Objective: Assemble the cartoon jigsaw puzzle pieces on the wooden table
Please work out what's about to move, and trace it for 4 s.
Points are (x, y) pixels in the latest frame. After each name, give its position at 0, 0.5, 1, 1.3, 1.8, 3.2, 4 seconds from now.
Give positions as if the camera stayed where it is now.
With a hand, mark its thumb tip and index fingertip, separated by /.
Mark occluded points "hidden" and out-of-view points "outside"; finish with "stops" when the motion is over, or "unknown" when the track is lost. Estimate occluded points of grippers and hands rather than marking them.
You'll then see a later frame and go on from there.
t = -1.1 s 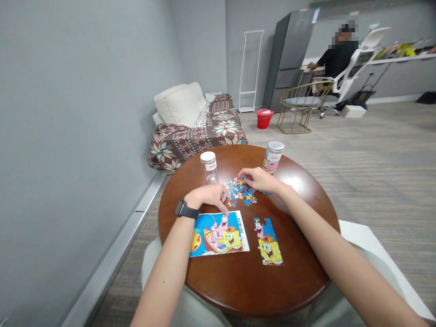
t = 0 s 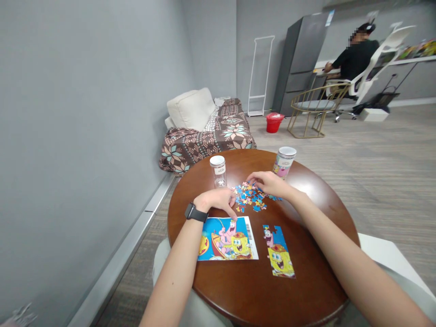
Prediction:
left hand: (236, 224)/(228, 208) (239, 222)/(231, 208) (258, 196)/(256, 197) (264, 200)/(260, 201) (260, 197)/(258, 198) (245, 192)/(244, 191) (246, 190)/(246, 184)
right hand: (258, 183)/(247, 183) (257, 184)/(247, 182) (257, 184)/(247, 183) (259, 185)/(247, 183) (259, 184)/(248, 182) (251, 190)/(249, 190) (251, 189)/(246, 183)

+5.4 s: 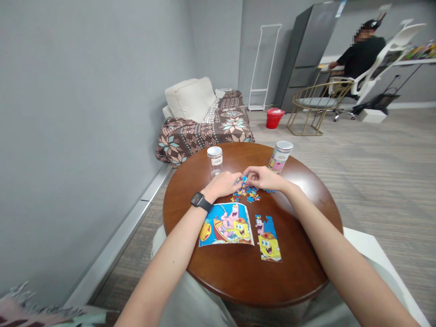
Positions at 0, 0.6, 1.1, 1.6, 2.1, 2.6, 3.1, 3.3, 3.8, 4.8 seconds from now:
left hand: (242, 183)/(240, 180) (241, 182)/(240, 180) (242, 182)/(239, 178) (242, 182)/(239, 182) (230, 182)/(229, 179) (235, 182)/(234, 177) (244, 176)/(242, 179) stops

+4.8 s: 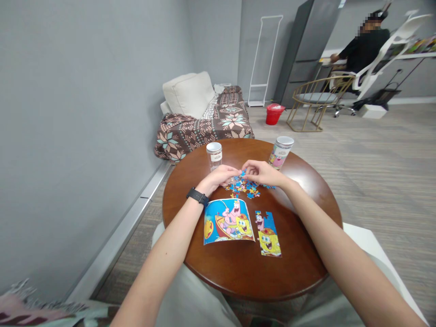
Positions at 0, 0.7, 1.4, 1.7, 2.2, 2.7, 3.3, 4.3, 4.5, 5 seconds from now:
right hand: (242, 179)/(243, 173) (242, 179)/(246, 174) (243, 179)/(246, 176) (243, 179)/(242, 173) (244, 180)/(244, 173) (242, 182)/(246, 175) (243, 179)/(241, 173) (242, 181)/(245, 181) stops

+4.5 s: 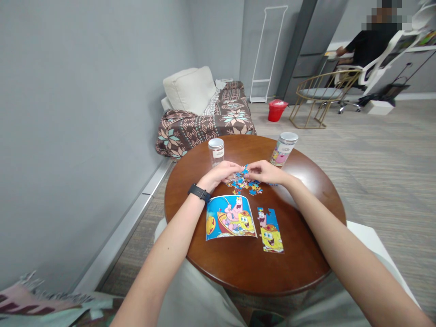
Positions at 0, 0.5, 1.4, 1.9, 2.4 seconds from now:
right hand: (244, 177)/(246, 179) (244, 177)/(246, 180) (245, 175)/(245, 169) stops

